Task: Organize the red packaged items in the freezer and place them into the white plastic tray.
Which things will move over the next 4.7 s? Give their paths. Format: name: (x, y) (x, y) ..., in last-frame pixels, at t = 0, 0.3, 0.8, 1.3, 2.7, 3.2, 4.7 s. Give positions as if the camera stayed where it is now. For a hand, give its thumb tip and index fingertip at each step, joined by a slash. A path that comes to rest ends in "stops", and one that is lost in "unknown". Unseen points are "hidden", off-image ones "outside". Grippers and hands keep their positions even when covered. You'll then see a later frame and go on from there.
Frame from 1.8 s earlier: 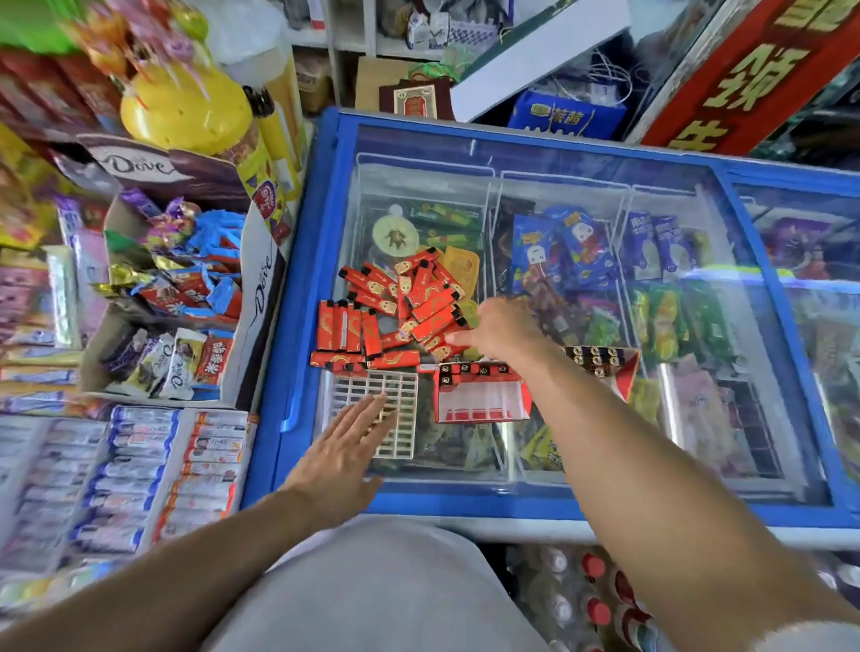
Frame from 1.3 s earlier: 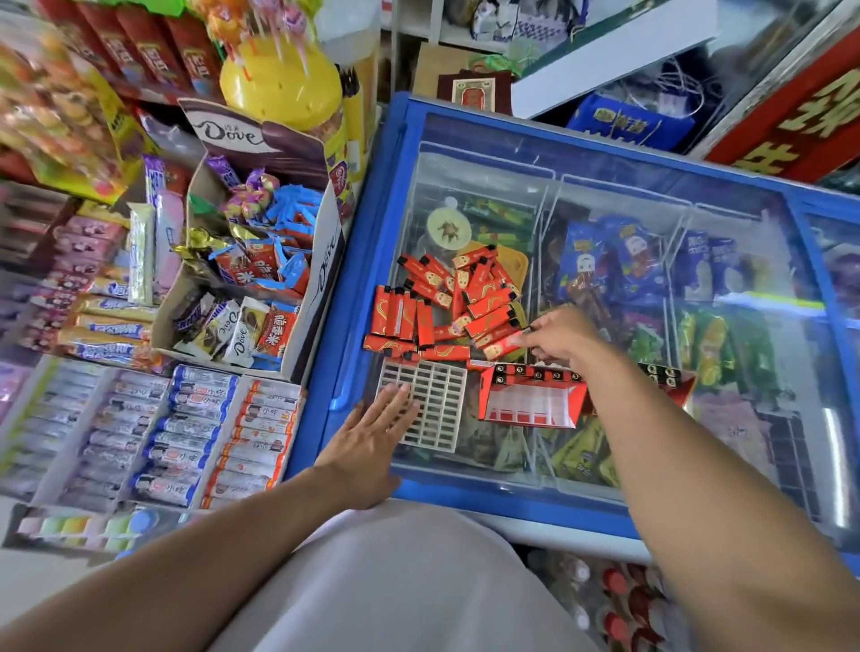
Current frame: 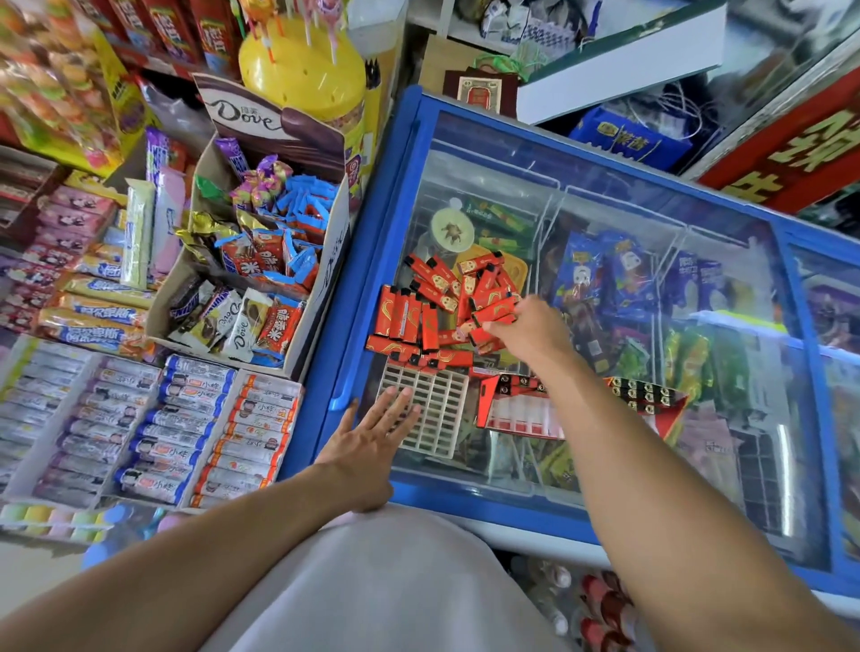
red lighter with black cap: (492, 344) (494, 327) (494, 332) (568, 418) (669, 411) hidden hidden
red lighter with black cap: (498, 346) (498, 346) (498, 346) (498, 346) (498, 346) (503, 345) (452, 354)
left hand: (389, 478)/(416, 402) (396, 479)/(417, 403) (401, 484)/(418, 402) (421, 465)/(432, 401) (489, 448)/(513, 385) (430, 454)/(453, 394) (399, 471)/(416, 400)
right hand: (484, 328)/(503, 332) (474, 328)/(520, 325) (495, 331)/(506, 323) (578, 413)/(580, 397) (666, 426)/(674, 409) (532, 352)/(533, 335) (459, 382)/(453, 346)

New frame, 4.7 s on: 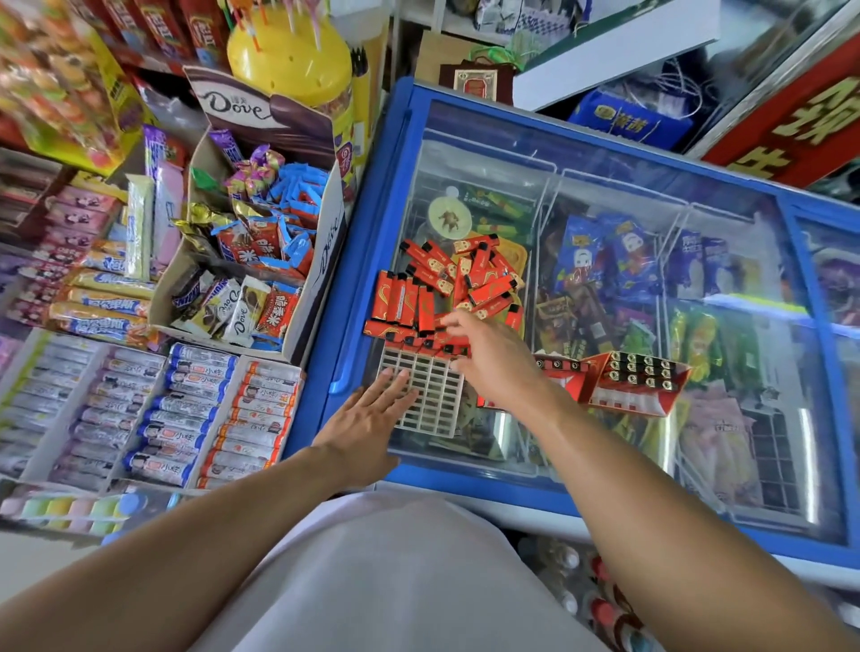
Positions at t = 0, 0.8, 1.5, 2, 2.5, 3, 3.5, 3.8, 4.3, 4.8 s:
red lighter with black cap: (493, 307) (493, 289) (472, 335) (472, 351) hidden hidden hidden hidden hidden hidden
red lighter with black cap: hidden hidden hidden hidden (487, 352) (518, 311) (552, 367) (547, 385) (647, 401) (618, 391)
left hand: (401, 452)/(415, 381) (405, 456)/(415, 382) (406, 457)/(415, 381) (405, 459)/(416, 382) (407, 459)/(416, 382) (416, 455)/(419, 377) (456, 434)/(477, 377) (474, 431)/(502, 363) (490, 420)/(507, 354) (487, 424)/(506, 355)
right hand: (456, 360)/(448, 326) (498, 289)/(503, 282) (469, 340)/(471, 323) (463, 370)/(462, 335) (490, 357)/(497, 345) (517, 327)/(518, 319) (541, 379)/(551, 360) (547, 387)/(556, 374) (638, 407)/(643, 395) (611, 397)/(620, 379)

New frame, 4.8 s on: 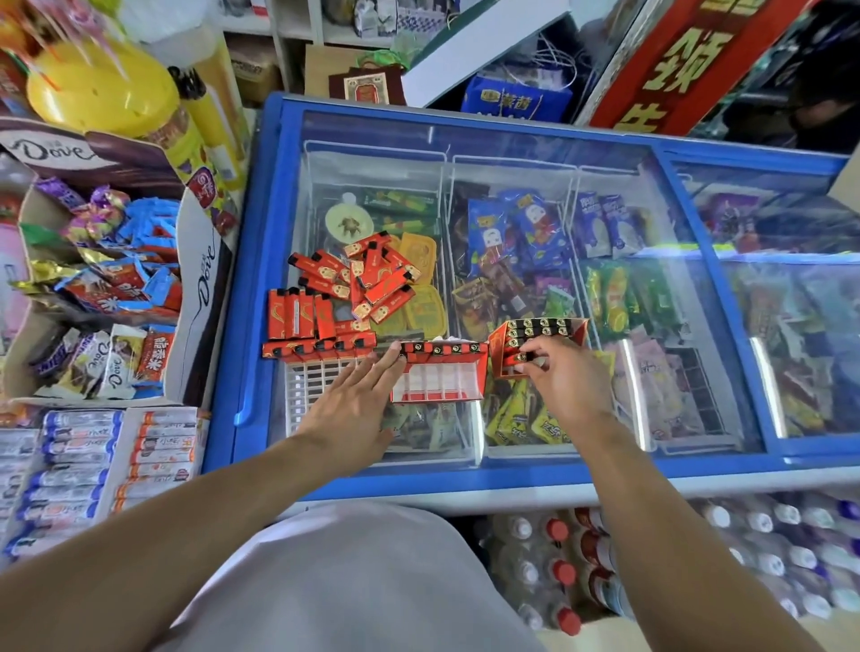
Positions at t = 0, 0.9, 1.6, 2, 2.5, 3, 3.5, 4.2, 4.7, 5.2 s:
red lighter with black cap: (387, 285) (390, 290) (388, 291) (388, 307) (557, 328) (586, 331) (591, 326) hidden hidden hidden
red lighter with black cap: (392, 304) (392, 304) (392, 304) (392, 304) (392, 304) (392, 304) (392, 304) (393, 307) (396, 310) (374, 310)
left hand: (397, 420)/(401, 348) (319, 464)/(310, 392) (318, 465)/(309, 394) (322, 466)/(310, 393) (363, 440)/(380, 381) (413, 413)/(417, 343) (410, 428)/(417, 345) (369, 438)/(394, 397) (336, 462)/(340, 394) (307, 466)/(306, 399)
right hand: (515, 365)/(521, 346) (380, 308)/(413, 303) (383, 310)/(411, 296) (391, 315)/(397, 300) (558, 322)/(569, 306) (580, 337)/(581, 327) (578, 332)/(583, 316) (408, 308)/(400, 292) (404, 321)/(396, 302) (351, 323)/(358, 307)

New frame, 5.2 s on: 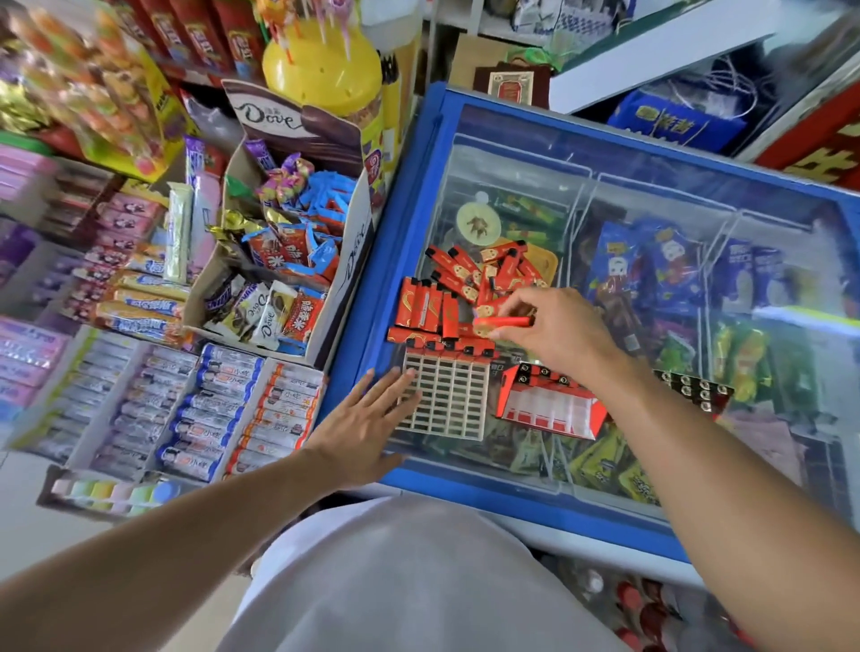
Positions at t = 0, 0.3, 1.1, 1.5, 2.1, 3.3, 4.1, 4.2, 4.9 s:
red lighter with black cap: (505, 321) (426, 373) (420, 361) (396, 363) (396, 380) (412, 356) (416, 350) stops
red lighter with black cap: (450, 316) (450, 316) (450, 316) (450, 316) (450, 316) (450, 316) (449, 310) (448, 313) (596, 380)
left hand: (405, 455)/(417, 390) (413, 461)/(419, 386) (418, 464)/(420, 385) (408, 431)/(408, 378) (377, 380)/(371, 346) (396, 407)/(400, 351) (403, 412)/(401, 345) (405, 411)/(403, 344) (471, 449)/(476, 424)
right hand: (491, 333)/(500, 318) (420, 377)/(417, 356) (413, 365)/(418, 354) (415, 358)/(422, 356) (411, 381)/(402, 369) (413, 361)/(421, 349) (440, 314)/(460, 312) (443, 311)/(461, 300) (599, 384)/(610, 371)

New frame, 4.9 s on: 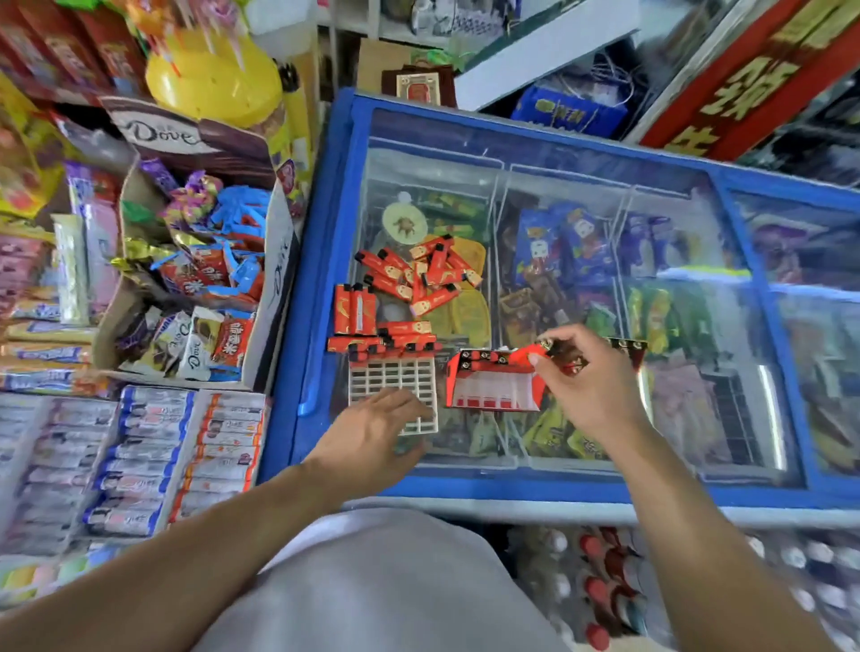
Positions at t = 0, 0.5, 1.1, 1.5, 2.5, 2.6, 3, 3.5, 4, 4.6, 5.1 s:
red lighter with black cap: (529, 355) (606, 380) (604, 374) (608, 372) hidden hidden hidden hidden hidden hidden hidden
red lighter with black cap: (434, 301) (434, 301) (434, 301) (434, 301) (436, 296) (428, 302) (398, 357) (383, 358) (381, 360) hidden hidden
red lighter with black cap: (408, 328) (408, 328) (408, 328) (408, 328) (408, 328) (408, 328) (408, 328) (408, 328) (408, 328) (393, 328) (396, 296)
left hand: (426, 441)/(428, 416) (481, 432)/(491, 355) (470, 434)/(487, 359) (475, 437)/(490, 360) (381, 456)/(387, 387) (382, 457)/(386, 388) (381, 456)/(382, 393) (367, 445)/(363, 383) (354, 433)/(358, 381) (367, 420)/(369, 345) (365, 431)/(368, 349)
right hand: (532, 357)/(541, 344) (600, 385)/(605, 368) (601, 385)/(599, 370) (602, 380)/(606, 367) (438, 311)/(444, 292) (430, 313)/(438, 301) (391, 360)/(397, 342) (383, 365)/(390, 352) (371, 368)/(386, 354) (404, 332)/(400, 324) (388, 298)/(384, 278)

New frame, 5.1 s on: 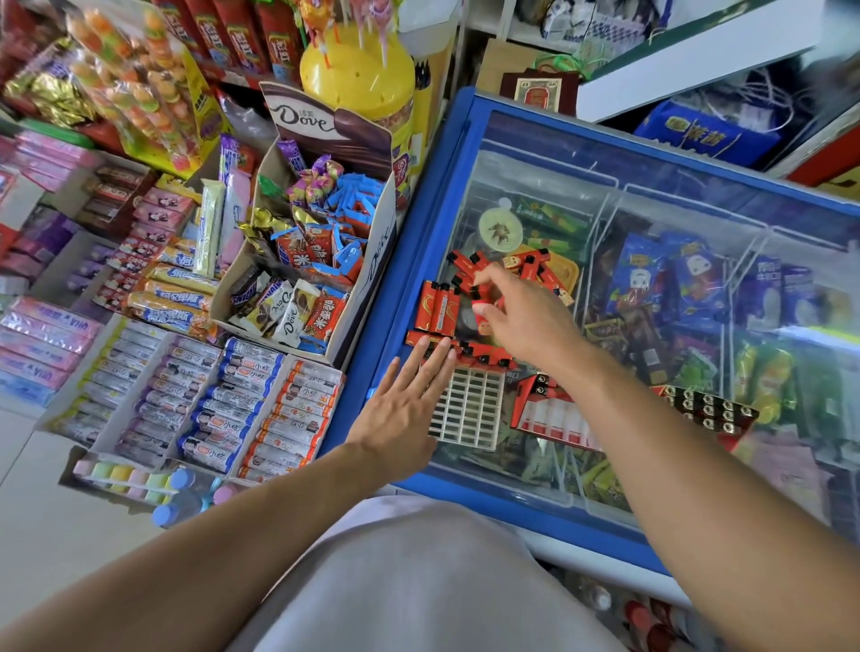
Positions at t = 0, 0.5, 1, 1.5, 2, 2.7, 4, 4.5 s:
red lighter with black cap: (484, 304) (480, 357) hidden hidden hidden hidden hidden hidden
red lighter with black cap: (503, 306) (503, 306) (503, 306) (490, 338) (510, 328) (692, 442) hidden hidden
left hand: (426, 429)/(446, 350) (429, 432)/(446, 351) (445, 423)/(465, 348) (441, 427)/(469, 350) (445, 426)/(470, 349) (560, 453)/(611, 394) (583, 442)/(623, 381) (464, 433)/(480, 352)
right hand: (476, 305)/(475, 284) (477, 374)/(478, 361) (502, 333)/(503, 324) (506, 342)/(482, 342) (508, 337)/(508, 312) (690, 447)/(694, 428) (727, 377)/(721, 370) (544, 302)/(532, 284)

